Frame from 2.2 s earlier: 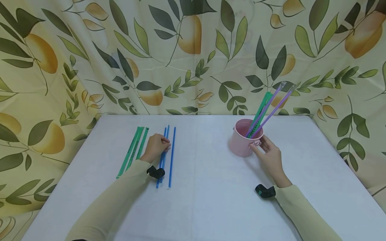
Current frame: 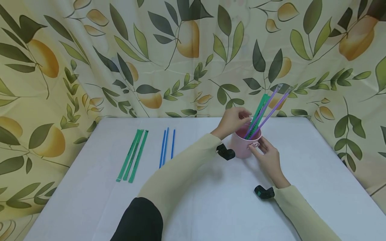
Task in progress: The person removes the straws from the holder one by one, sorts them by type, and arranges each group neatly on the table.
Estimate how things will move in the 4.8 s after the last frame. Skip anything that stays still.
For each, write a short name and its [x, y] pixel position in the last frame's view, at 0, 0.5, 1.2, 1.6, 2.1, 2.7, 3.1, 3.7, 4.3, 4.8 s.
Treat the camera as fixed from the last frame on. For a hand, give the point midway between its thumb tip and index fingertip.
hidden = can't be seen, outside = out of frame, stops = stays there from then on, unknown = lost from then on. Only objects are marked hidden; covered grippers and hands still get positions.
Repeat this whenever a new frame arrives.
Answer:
blue straw: [173, 155] [173, 155] [173, 155] [173, 155] [173, 155] [173, 155] [173, 155] [173, 155] [173, 155] [167, 162]
purple straw: [262, 111] [263, 112] [267, 113] [266, 110] [261, 87] [227, 86] [205, 109] [188, 135] [176, 151] [171, 156]
left hand: [257, 117] [263, 121] [263, 125] [263, 121] [263, 99] [235, 91] [213, 111] [196, 132] [184, 147] [180, 151]

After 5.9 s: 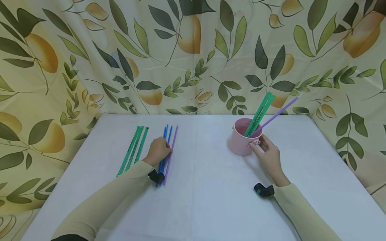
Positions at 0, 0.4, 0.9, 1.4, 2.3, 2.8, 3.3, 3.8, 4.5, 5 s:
left hand: [179, 150] [179, 147] [184, 135] [196, 128] [230, 119] [245, 117] [259, 120] [268, 122] [271, 126] [271, 128]

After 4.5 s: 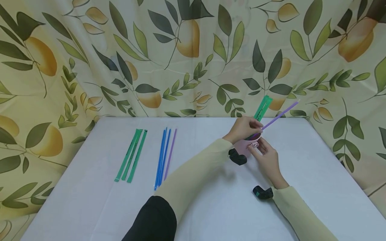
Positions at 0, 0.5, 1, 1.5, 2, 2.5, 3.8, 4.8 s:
purple straw: [274, 120] [275, 121] [268, 114] [260, 92] [243, 89] [235, 102] [196, 142] [166, 152]
left hand: [269, 129] [269, 130] [269, 122] [262, 104] [250, 97] [242, 108] [205, 141] [173, 147]

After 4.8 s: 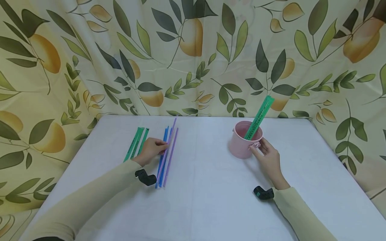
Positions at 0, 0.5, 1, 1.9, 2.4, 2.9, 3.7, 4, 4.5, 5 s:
left hand: [175, 146] [175, 148] [175, 150] [181, 137] [193, 134] [209, 130] [239, 125] [245, 123] [261, 122] [272, 124]

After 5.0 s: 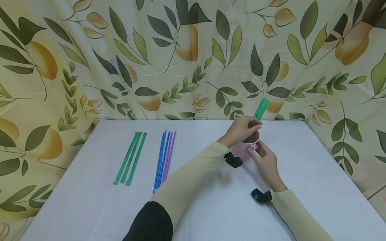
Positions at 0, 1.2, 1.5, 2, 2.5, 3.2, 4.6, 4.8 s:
green wrapped straw: [257, 120] [260, 122] [261, 123] [263, 121] [254, 111] [235, 98] [182, 151] [171, 155]
left hand: [267, 126] [262, 129] [261, 132] [262, 129] [259, 116] [241, 102] [189, 148] [179, 151]

